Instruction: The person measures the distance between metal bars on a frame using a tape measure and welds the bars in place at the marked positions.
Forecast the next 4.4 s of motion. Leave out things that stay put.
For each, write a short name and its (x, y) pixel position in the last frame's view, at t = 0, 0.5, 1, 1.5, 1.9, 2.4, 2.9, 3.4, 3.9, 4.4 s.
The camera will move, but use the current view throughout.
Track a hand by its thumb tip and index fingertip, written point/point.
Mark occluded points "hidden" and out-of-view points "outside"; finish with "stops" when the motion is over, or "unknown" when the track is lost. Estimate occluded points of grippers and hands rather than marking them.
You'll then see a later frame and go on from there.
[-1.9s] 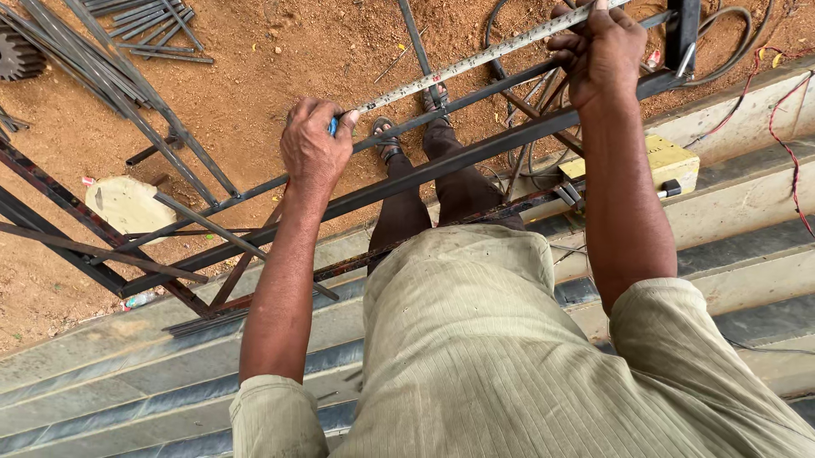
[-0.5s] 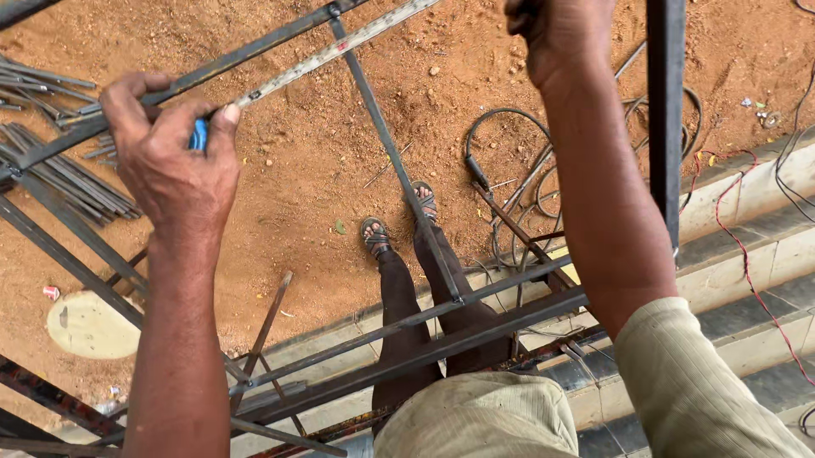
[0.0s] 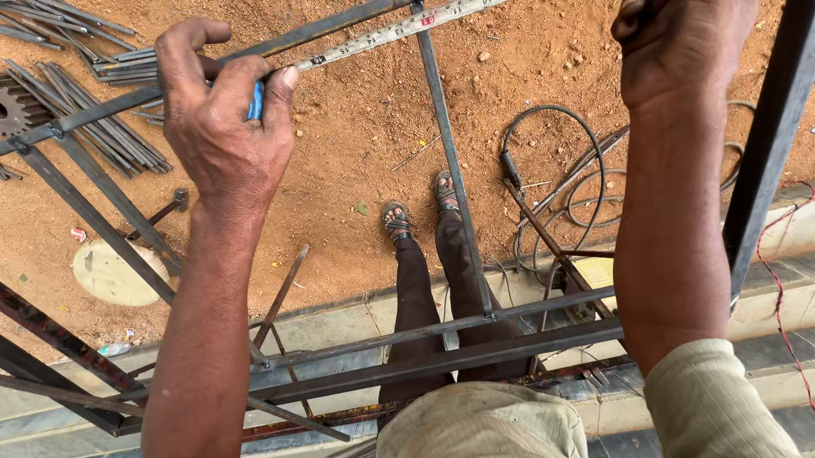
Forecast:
blue and white tape measure: (255, 100) (252, 97) (248, 102) (235, 137) (196, 435) outside (156, 421) (131, 416) outside hidden
left hand: (293, 84)/(269, 79) (297, 83)/(272, 79) (296, 83)/(271, 81) (289, 98)/(263, 93) (306, 310)/(233, 284) (162, 419)/(142, 430) (173, 377)/(134, 392) (174, 371)/(103, 399) (337, 454)/outside (404, 425)/(393, 409)
right hand: outside outside outside outside (445, 312)/(443, 292) (479, 374)/(485, 354) (476, 437)/(479, 410) (480, 410)/(485, 381) (514, 457)/(520, 439) (543, 346)/(541, 338)

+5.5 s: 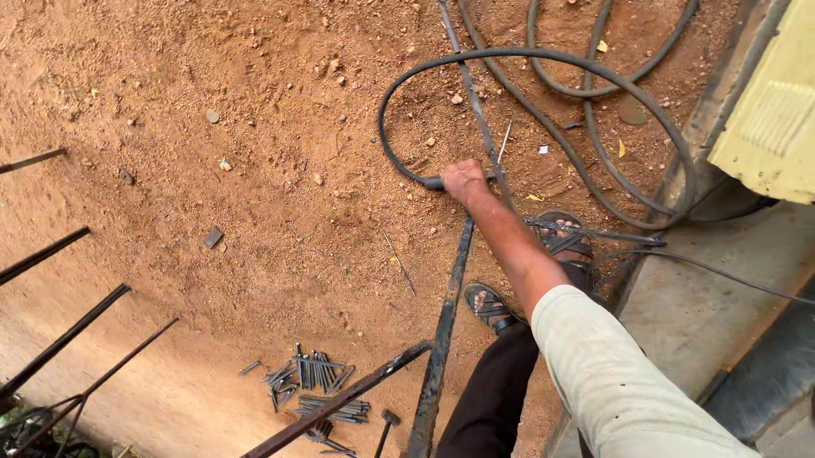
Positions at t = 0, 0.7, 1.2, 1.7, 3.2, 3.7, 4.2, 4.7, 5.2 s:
black welding electrode holder with cable: (461, 179) (687, 396) hidden outside (337, 197) (342, 194) (349, 190) stops
right hand: (453, 188)/(451, 182) (670, 380)/(671, 370) unknown

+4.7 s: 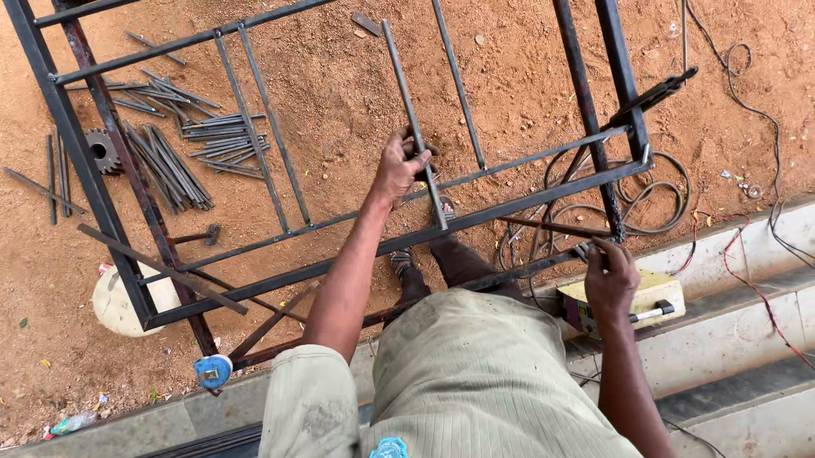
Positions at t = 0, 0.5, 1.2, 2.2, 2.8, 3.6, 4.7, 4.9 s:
short grey square steel bar: (414, 125) (441, 42) (440, 39) outside outside outside stops
left hand: (425, 151)/(419, 130) (443, 126)/(443, 110) (444, 100)/(438, 83) (443, 88)/(448, 90) (438, 83)/(447, 88) (436, 81)/(446, 86) (433, 82)/(443, 89) (432, 87)/(442, 96)
right hand: (592, 248)/(596, 239) (483, 82)/(478, 77) (473, 90)/(467, 90) outside/(407, 1) outside outside outside/(406, 1) (408, 2)/(407, 9)

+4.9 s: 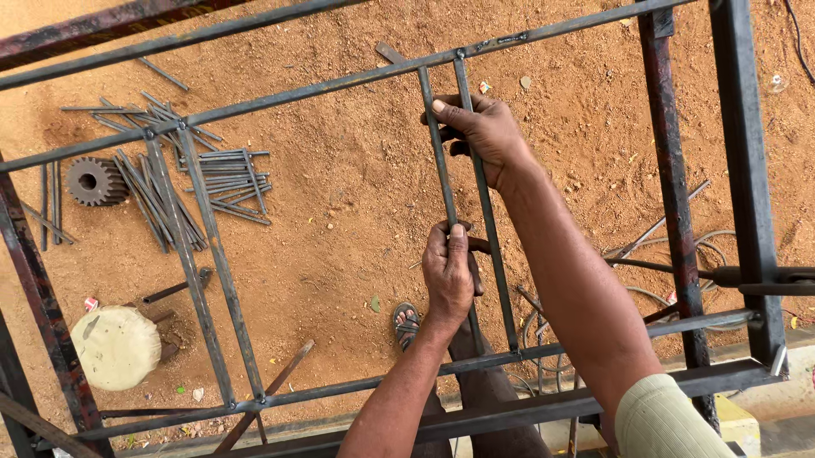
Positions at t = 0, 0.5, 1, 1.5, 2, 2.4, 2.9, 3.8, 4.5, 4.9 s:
blue and white tape measure: outside outside outside outside outside outside outside (617, 272) outside outside
short grey square steel bar: (450, 210) (456, 226) (434, 200) (434, 220) hidden hidden hidden (473, 197) (455, 231) (454, 239)
left hand: (456, 229)/(469, 231) (463, 238)/(474, 241) (443, 216)/(446, 215) (441, 215)/(449, 214) (472, 245)/(483, 247) (355, 314)/(376, 307) (388, 288)/(408, 279) (486, 228)/(499, 228) (468, 266)/(481, 257) (464, 273)/(480, 263)
right hand: (436, 109)/(434, 107) (668, 305)/(694, 282) (689, 419)/(733, 409) (658, 422)/(685, 409) (264, 394)/(226, 360) outside outside (583, 317)/(647, 297) outside outside

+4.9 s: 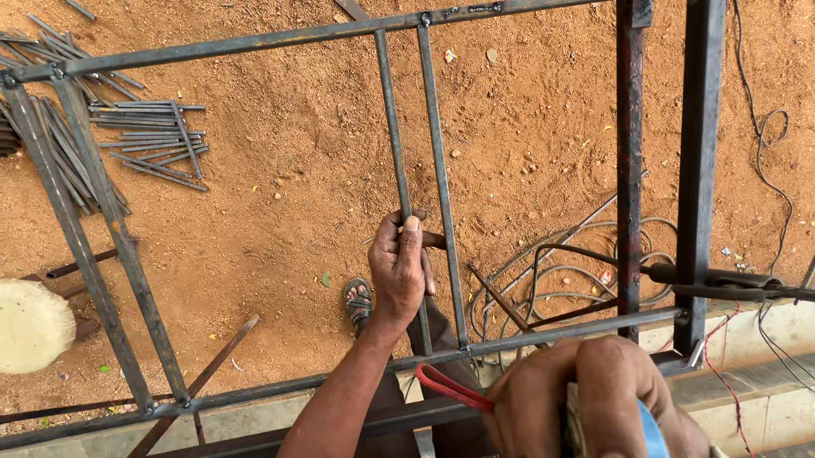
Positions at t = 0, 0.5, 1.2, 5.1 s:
blue and white tape measure: (624, 430) (541, 249) (585, 24) hidden
short grey square steel bar: (404, 193) (408, 198) (403, 172) (402, 174)
left hand: (411, 224)/(426, 218) (413, 222)/(427, 212) (413, 208)/(426, 199) (417, 209)/(427, 206)
right hand: (654, 414)/outside (530, 292)/(508, 290) (575, 43)/(576, 34) unknown

